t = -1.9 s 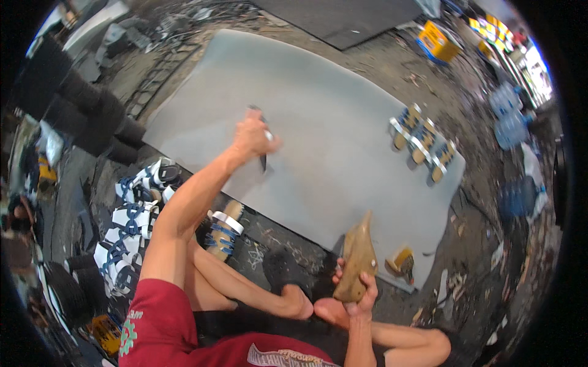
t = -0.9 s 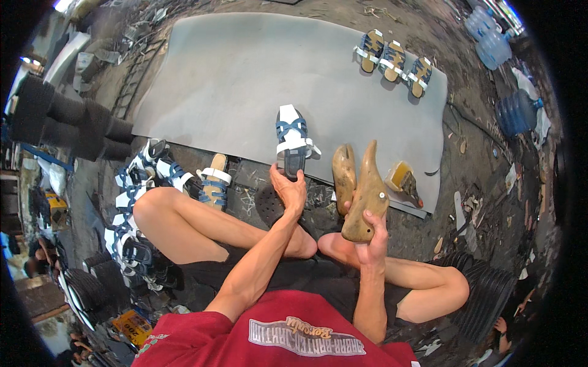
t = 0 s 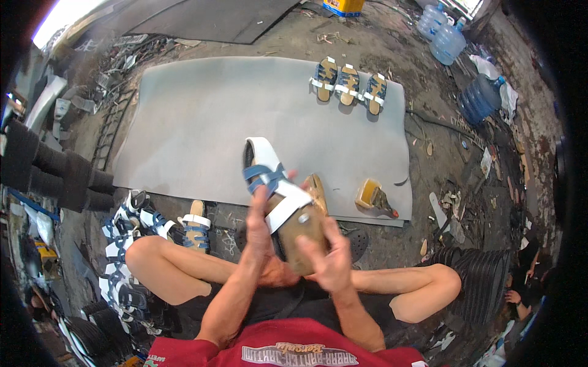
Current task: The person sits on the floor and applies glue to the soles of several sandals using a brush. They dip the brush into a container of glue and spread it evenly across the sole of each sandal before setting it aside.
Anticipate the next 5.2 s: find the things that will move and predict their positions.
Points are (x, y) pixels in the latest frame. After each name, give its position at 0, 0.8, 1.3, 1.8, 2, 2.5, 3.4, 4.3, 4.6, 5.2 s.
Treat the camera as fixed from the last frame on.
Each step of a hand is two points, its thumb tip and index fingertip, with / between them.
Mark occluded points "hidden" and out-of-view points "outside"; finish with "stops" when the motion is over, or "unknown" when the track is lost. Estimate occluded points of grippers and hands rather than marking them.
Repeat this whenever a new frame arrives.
blue and white strapped sandal: (271, 191) (290, 233) (273, 223) (277, 226) (280, 228) (283, 229) (310, 245) (285, 244) (289, 250) (278, 251)
wooden shoe last: (296, 229) (280, 243) (272, 250) (275, 261) hidden hidden hidden hidden hidden hidden
glue brush with orange handle: (384, 204) (384, 204) (379, 204) (398, 191) (382, 190) (387, 205) (387, 229) (367, 242) (375, 208) (386, 193)
left hand: (254, 189)/(281, 173) (248, 228)/(276, 193) (255, 206)/(297, 207) (247, 212)/(286, 209) (243, 214)/(279, 206) (246, 209)/(282, 202) (297, 244)/(313, 217) (273, 236)/(291, 216) (259, 232)/(292, 222) (251, 230)/(281, 228)
right hand: (308, 237)/(314, 214) (320, 236)/(305, 227) (386, 199)/(378, 206) (389, 186)/(388, 194) (374, 187)/(379, 194) (381, 199)/(384, 211) (345, 226)/(354, 213) (327, 240)/(337, 227) (336, 204)/(345, 198) (345, 199)/(353, 196)

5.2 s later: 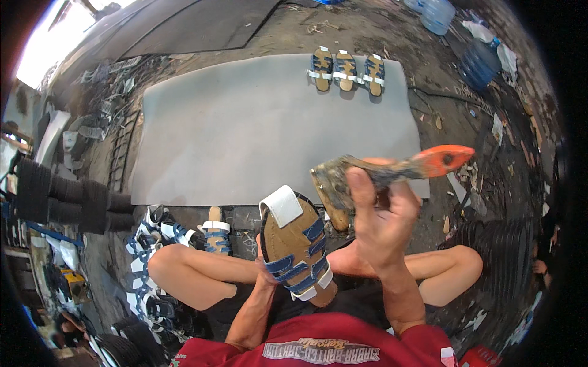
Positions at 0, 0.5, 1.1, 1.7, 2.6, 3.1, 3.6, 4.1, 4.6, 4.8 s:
blue and white strapped sandal: (297, 246) (289, 248) (308, 256) (301, 255) (292, 245) (277, 239) (282, 239) (288, 237) (269, 235) (278, 234)
glue brush with orange handle: (390, 172) (407, 182) (366, 195) (352, 175) (333, 183) (356, 191) (360, 174) (333, 201) (349, 202) (332, 226)
left hand: (268, 227)/(298, 222) (258, 230)/(290, 222) (287, 214)/(316, 221) (270, 216)/(309, 221) (257, 211)/(299, 206) (247, 208)/(291, 204) (252, 209)/(291, 204) (245, 207)/(285, 198) (236, 208)/(275, 201) (243, 206)/(280, 199)
right hand: (348, 183)/(358, 179) (355, 188)/(358, 178) (337, 215)/(335, 199) (341, 199)/(334, 186) (315, 207)/(309, 194) (332, 211)/(329, 197) (338, 197)/(330, 189) (307, 224)/(301, 206) (320, 228)/(315, 209) (303, 244)/(299, 225)

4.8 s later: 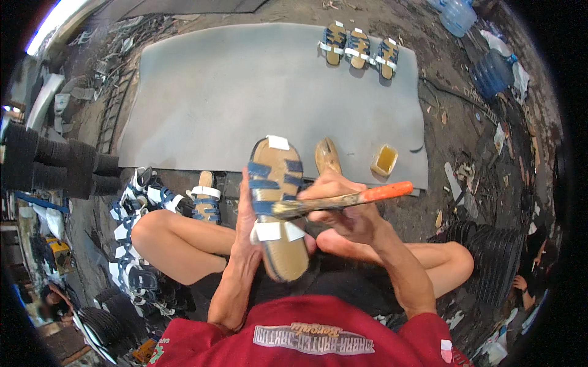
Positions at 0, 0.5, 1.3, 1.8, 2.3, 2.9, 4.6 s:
blue and white strapped sandal: (277, 204) (268, 202) (277, 193) (266, 185) (256, 184) (246, 161) (289, 188)
wooden shoe last: hidden hidden hidden hidden hidden (267, 208) (277, 231)
glue brush with orange handle: (342, 200) (369, 166) (334, 174) (336, 199) (365, 184) (349, 179) (377, 172)
left hand: (241, 170)/(283, 166) (237, 172)/(280, 169) (242, 192)/(278, 187) (231, 178)/(268, 169) (225, 172)/(261, 161) (218, 168)/(239, 155) (265, 182)/(287, 177)
right hand: (309, 217)/(306, 195) (331, 191)/(327, 171) (299, 205)/(292, 180) (298, 223)/(295, 199) (329, 204)/(323, 182) (302, 226)/(300, 198) (344, 182)/(341, 165)

